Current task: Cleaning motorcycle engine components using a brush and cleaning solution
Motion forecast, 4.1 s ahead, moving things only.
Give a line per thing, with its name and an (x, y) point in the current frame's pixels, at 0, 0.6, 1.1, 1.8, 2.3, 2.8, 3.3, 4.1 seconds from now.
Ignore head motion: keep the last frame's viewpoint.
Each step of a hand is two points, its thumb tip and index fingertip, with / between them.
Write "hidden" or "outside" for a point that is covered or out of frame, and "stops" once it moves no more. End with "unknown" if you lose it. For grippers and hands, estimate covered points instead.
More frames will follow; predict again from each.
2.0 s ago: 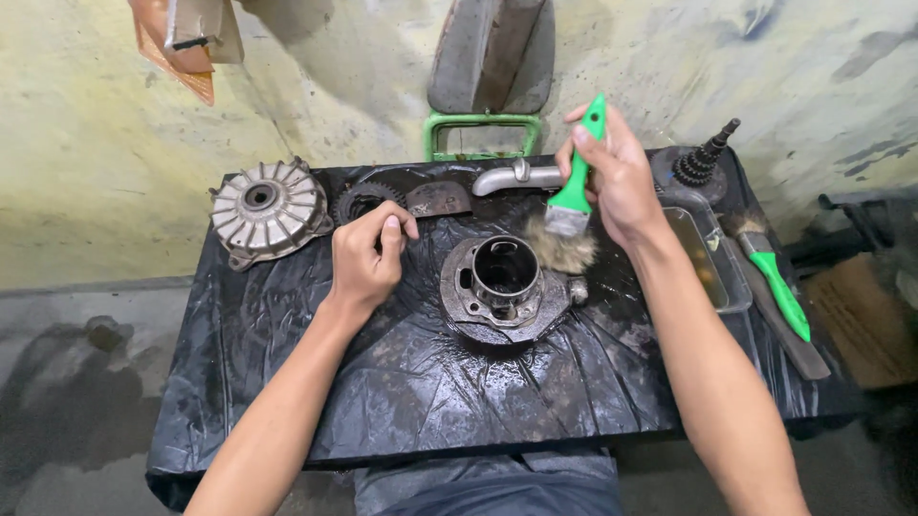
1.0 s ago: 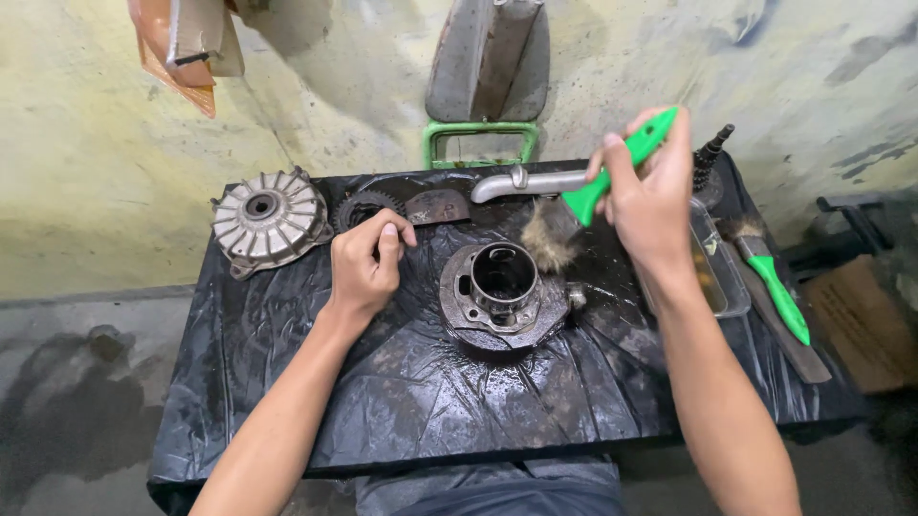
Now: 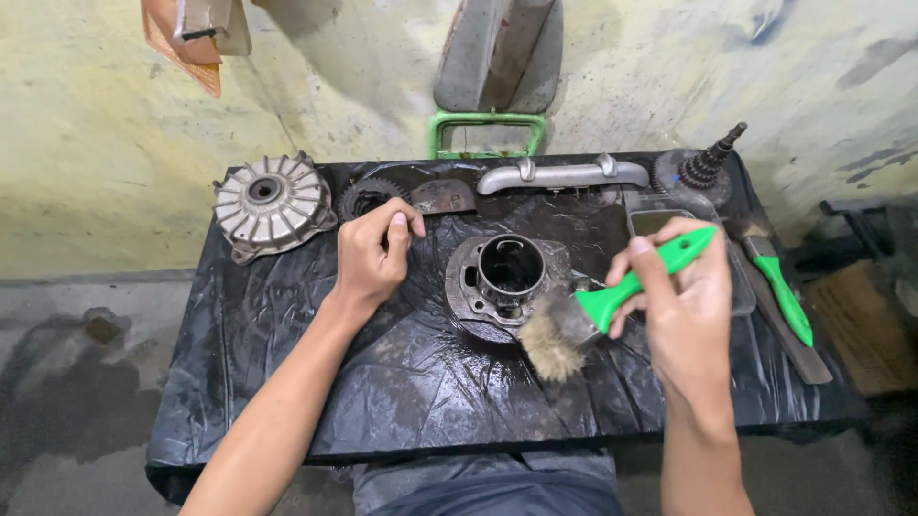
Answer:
green-handled paintbrush with splayed bristles: (605, 302) (650, 251) (623, 297) (621, 312) (628, 250) (594, 219) (505, 172) (523, 171)
right hand: (635, 242)/(663, 241) (698, 199)/(722, 206) (668, 258)/(699, 257) (670, 267)/(700, 267) (648, 193)/(657, 181) (589, 163)/(591, 144) (510, 128)/(519, 116) (533, 128)/(544, 118)

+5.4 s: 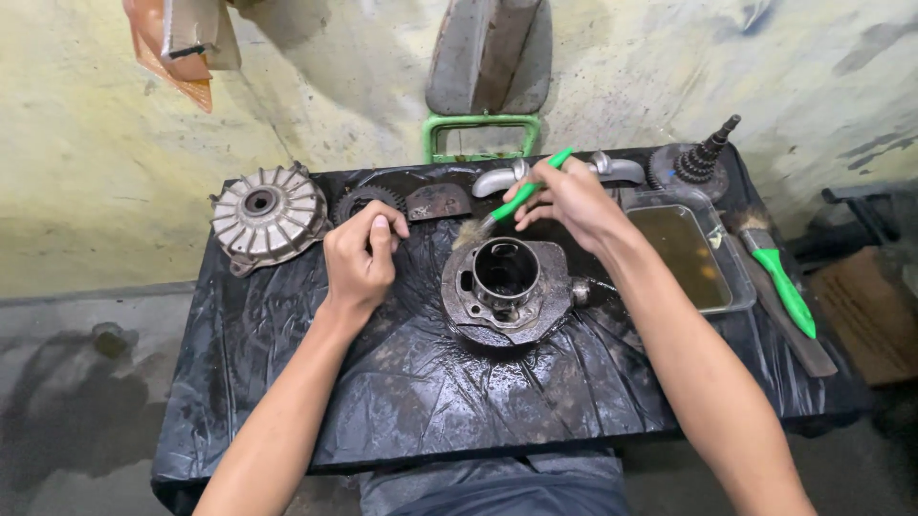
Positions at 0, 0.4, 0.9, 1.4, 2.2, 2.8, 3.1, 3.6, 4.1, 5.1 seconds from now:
green-handled paintbrush with splayed bristles: (511, 205) (609, 216) (650, 311) (620, 273) (619, 195) (474, 202) (409, 235) (382, 257) (384, 323) (466, 404)
left hand: (381, 214)/(405, 237) (383, 215)/(407, 240) (386, 219)/(407, 239) (385, 215)/(408, 240) (387, 215)/(409, 238) (375, 213)/(399, 235) (347, 202)/(375, 219) (318, 194)/(347, 204) (325, 193)/(355, 205) (333, 198)/(360, 210)
right hand: (524, 177)/(520, 182) (623, 175)/(623, 177) (690, 277)/(707, 285) (649, 236)/(662, 232) (648, 151)/(668, 140) (477, 152)/(474, 170) (388, 225)/(393, 205) (404, 260)/(397, 263) (377, 357)/(367, 362) (492, 429)/(459, 432)

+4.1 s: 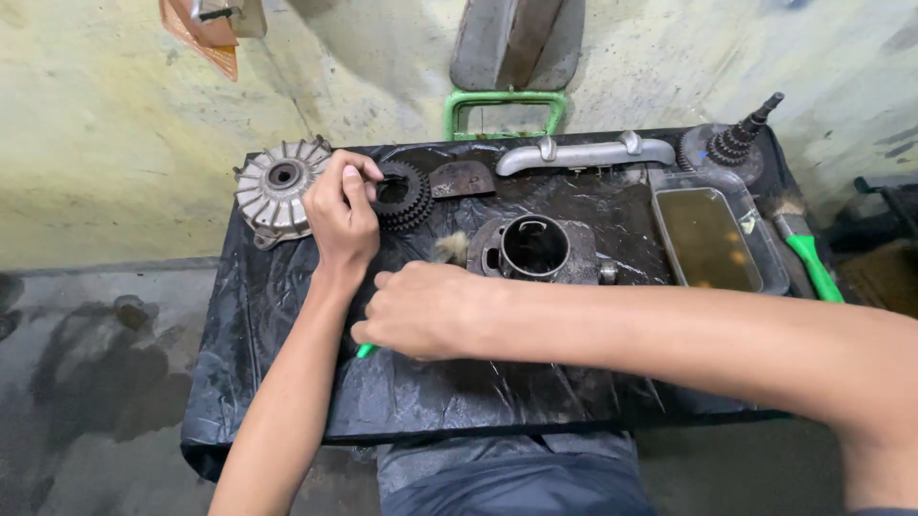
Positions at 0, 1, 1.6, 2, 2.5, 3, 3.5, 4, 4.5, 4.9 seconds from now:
green-handled paintbrush with splayed bristles: (406, 298) (494, 378) (563, 358) (587, 343) (609, 348) (477, 321) (563, 376) (560, 362) (629, 338) (627, 338)
left hand: (350, 165)/(379, 178) (358, 170)/(384, 183) (360, 171)/(386, 185) (362, 172)/(386, 186) (364, 171)/(390, 185) (367, 172)/(391, 187) (366, 173)/(391, 186) (349, 169)/(391, 114) (500, 268)/(489, 164) (506, 301)/(508, 177)
right hand: (398, 332)/(388, 336) (519, 404)/(486, 405) (599, 382)/(573, 388) (640, 389)/(619, 400) (660, 408)/(630, 422) (488, 374)/(463, 370) (594, 457)/(583, 443) (605, 454)/(563, 432) (660, 391)/(627, 393) (660, 387)/(627, 392)

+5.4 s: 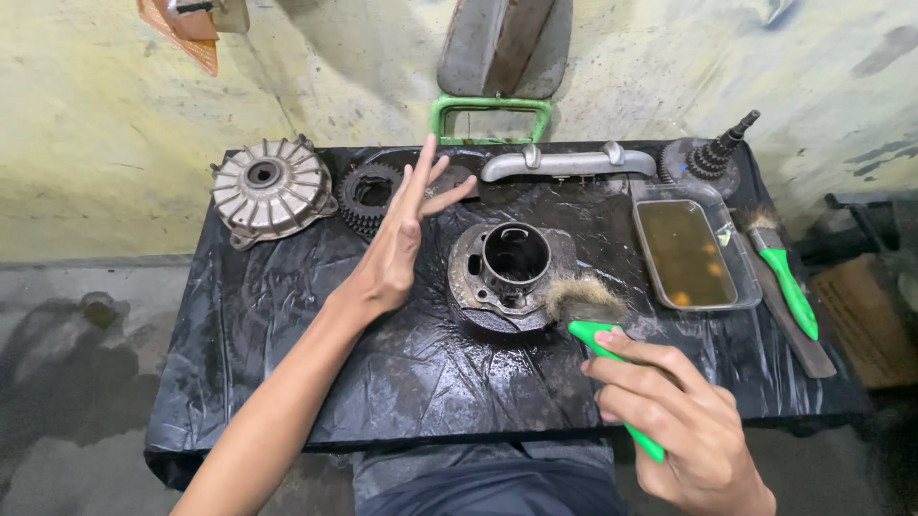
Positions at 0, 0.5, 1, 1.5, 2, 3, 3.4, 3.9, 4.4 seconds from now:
green-handled paintbrush with splayed bristles: (602, 344) (601, 345) (599, 346) (598, 345) (573, 379) (471, 349) (472, 315) (550, 370) (585, 353)
left hand: (407, 228)/(426, 136) (463, 262)/(459, 161) (472, 263)/(471, 174) (482, 300)/(476, 166) (410, 237)/(435, 156) (372, 221)/(392, 152) (378, 224)/(400, 153) stops
right hand: (629, 396)/(599, 399) (628, 400)/(597, 401) (623, 400)/(595, 400) (621, 400)/(595, 400) (615, 442)/(587, 448) (492, 415)/(477, 411) (473, 372)/(469, 368) (590, 431)/(568, 437) (624, 432)/(589, 415)

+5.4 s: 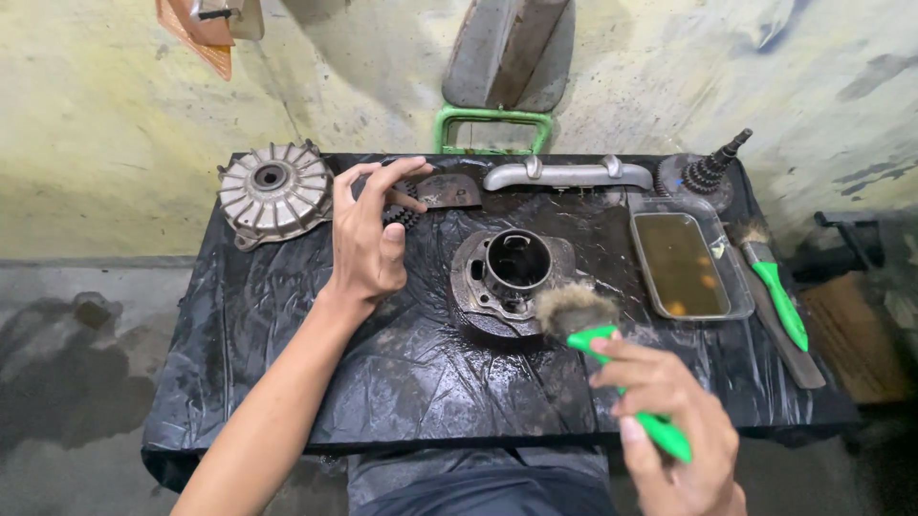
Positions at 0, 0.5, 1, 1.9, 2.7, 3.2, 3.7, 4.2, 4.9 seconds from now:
green-handled paintbrush with splayed bristles: (602, 351) (448, 293) (501, 382) (601, 342) (487, 223) (482, 264) (503, 293) (565, 301) (610, 270)
right hand: (633, 420)/(619, 419) (435, 345)/(429, 340) (492, 460)/(499, 454) (620, 405)/(608, 408) (487, 213)/(498, 213) (480, 267)/(488, 267) (497, 293)/(509, 306) (562, 297)/(569, 295) (618, 265)/(614, 252)

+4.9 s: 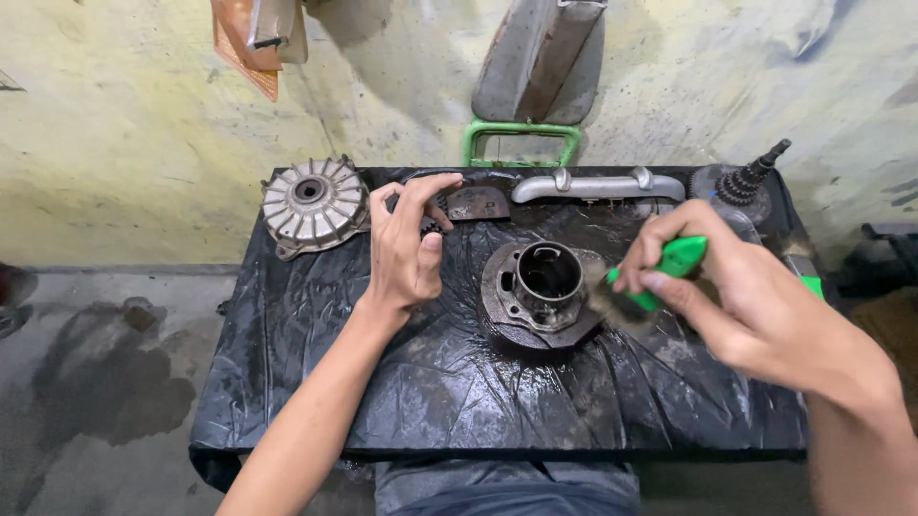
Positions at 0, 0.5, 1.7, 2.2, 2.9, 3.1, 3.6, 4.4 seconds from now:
green-handled paintbrush with splayed bristles: (641, 282) (657, 265) (641, 320) (664, 297) (675, 265) (630, 215) (517, 275) (684, 293)
right hand: (649, 277)/(644, 264) (693, 228)/(710, 207) (685, 284)/(717, 273) (709, 258)/(740, 245) (736, 241)/(769, 245) (675, 195)/(702, 183) (526, 266)/(521, 235) (728, 260)/(766, 249)

